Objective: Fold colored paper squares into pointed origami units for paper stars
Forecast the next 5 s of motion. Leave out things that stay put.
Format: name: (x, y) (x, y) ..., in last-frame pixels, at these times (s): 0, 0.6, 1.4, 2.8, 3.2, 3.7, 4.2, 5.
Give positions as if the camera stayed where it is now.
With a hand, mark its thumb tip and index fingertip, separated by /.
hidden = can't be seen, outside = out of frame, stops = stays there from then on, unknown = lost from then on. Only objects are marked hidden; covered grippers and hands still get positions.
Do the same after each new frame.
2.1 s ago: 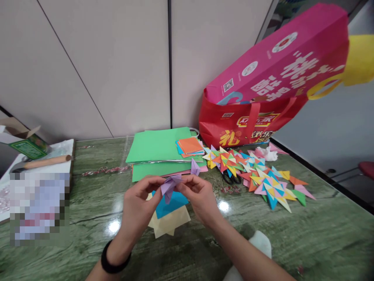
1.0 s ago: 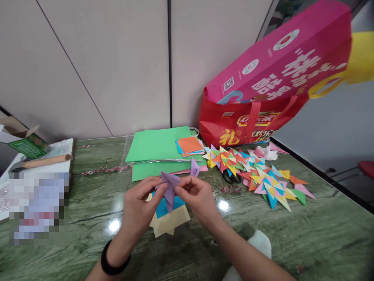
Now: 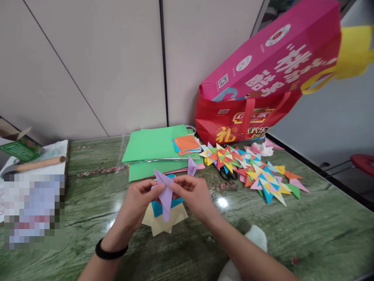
purple origami unit: (165, 192) (163, 192) (159, 190) (154, 207) (203, 154) (200, 158) (190, 171) (184, 176)
purple origami unit: (192, 167) (192, 167) (192, 167) (192, 167) (192, 167) (192, 167) (192, 167) (157, 188)
left hand: (168, 186)/(167, 191) (168, 186)/(167, 184) (167, 187)/(166, 192) (156, 180)/(158, 187) (171, 202)/(172, 218) unknown
right hand: (169, 184)/(170, 185) (170, 183)/(171, 184) (165, 189)/(169, 188) (156, 205)/(167, 201) (205, 155)/(205, 160) (199, 161)/(204, 163) (191, 167)/(193, 171) (184, 171)/(185, 169)

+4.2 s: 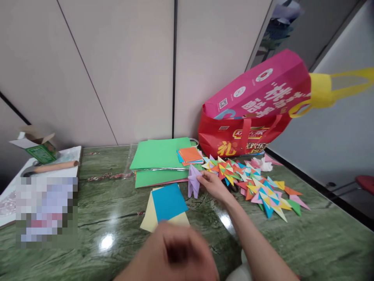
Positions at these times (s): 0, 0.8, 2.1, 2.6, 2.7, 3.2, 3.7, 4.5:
purple origami unit: (195, 179) (190, 182) (183, 192) (184, 184) (184, 184) (184, 184) (184, 184) hidden
purple origami unit: (191, 186) (165, 193) (166, 196) (168, 198) (169, 198) (169, 199) (170, 201) (173, 191)
right hand: (196, 176)/(197, 180) (190, 178)/(190, 177) (175, 197)/(173, 188) (179, 188)/(178, 193) (179, 187)/(180, 194) (178, 191)/(176, 186) (181, 201)/(171, 196) (182, 189)/(181, 183)

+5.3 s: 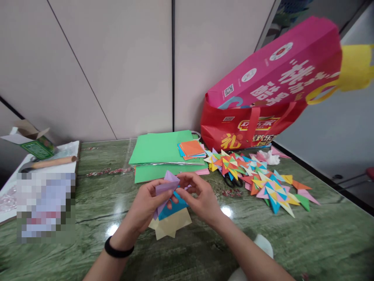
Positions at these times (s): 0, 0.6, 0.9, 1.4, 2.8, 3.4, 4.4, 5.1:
purple origami unit: (167, 187) (167, 189) (169, 188) (170, 188) (175, 186) (170, 188) (168, 194) (164, 191)
left hand: (177, 190)/(177, 186) (177, 189)/(177, 189) (177, 188)/(175, 190) (175, 185)/(175, 185) (174, 183)/(171, 182) (177, 190)/(174, 185) (176, 187)/(175, 187) (170, 183)/(168, 184)
right hand: (179, 188)/(177, 178) (181, 188)/(174, 185) (181, 187)/(176, 190) (179, 190)/(175, 191) (177, 189)/(179, 188) (177, 190)/(178, 188) (173, 194)/(177, 195) (171, 209)/(177, 206)

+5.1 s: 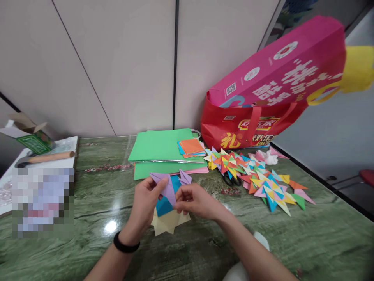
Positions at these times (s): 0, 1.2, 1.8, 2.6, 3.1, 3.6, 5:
purple origami unit: (167, 187) (192, 184) (190, 196) stops
blue paper square: (168, 200) (168, 200) (166, 201) (161, 185) (159, 177) (160, 181) (166, 187)
left hand: (169, 180)/(167, 181) (165, 220)/(169, 196) (156, 223)/(159, 203) (159, 176)/(153, 164) (176, 191)/(163, 164) (167, 181)/(163, 173) (161, 175)/(161, 171)
right hand: (171, 206)/(177, 203) (194, 183)/(194, 176) (175, 209)/(170, 196) (176, 190)/(173, 192) (177, 188)/(174, 186) (173, 192)/(178, 174) (176, 188)/(176, 179)

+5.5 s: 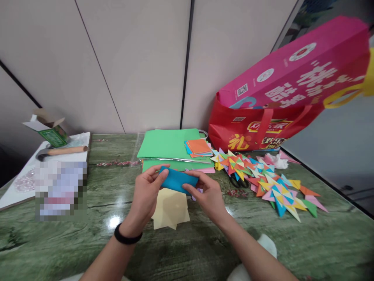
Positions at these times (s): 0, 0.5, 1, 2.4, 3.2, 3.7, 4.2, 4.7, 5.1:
left hand: (171, 170)/(169, 166) (171, 170)/(169, 165) (171, 170)/(168, 166) (171, 169)/(168, 166) (177, 173)/(173, 170) (178, 173)/(174, 168) (177, 174)/(174, 170) (177, 174)/(175, 171) (186, 181)/(179, 172)
right hand: (184, 184)/(184, 176) (184, 185)/(184, 175) (184, 184)/(184, 176) (184, 185)/(184, 176) (187, 181)/(185, 180) (187, 181)/(185, 181) (187, 181)/(185, 181) (187, 181)/(186, 183) (190, 178)/(190, 182)

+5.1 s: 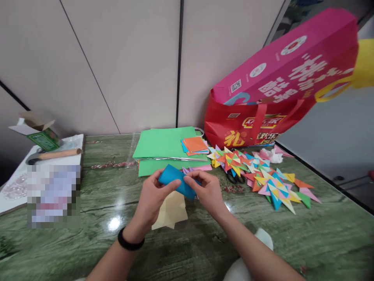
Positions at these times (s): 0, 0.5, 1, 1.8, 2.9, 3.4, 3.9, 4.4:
blue paper square: (177, 180) (179, 178) (180, 179) (183, 179) (181, 189) (181, 190) (181, 190) (179, 184)
left hand: (182, 180)/(175, 171) (185, 183)/(183, 181) (180, 180)/(179, 179) (178, 178)/(177, 175) (180, 182)/(180, 179) (180, 184)/(180, 179) (181, 185)/(183, 180) (177, 180)/(178, 175)
right hand: (186, 177)/(186, 181) (187, 176)/(188, 178) (188, 176)/(188, 179) (189, 176)/(190, 177) (184, 181)/(183, 181) (184, 182)/(184, 180) (183, 183)/(185, 180) (181, 187)/(185, 172)

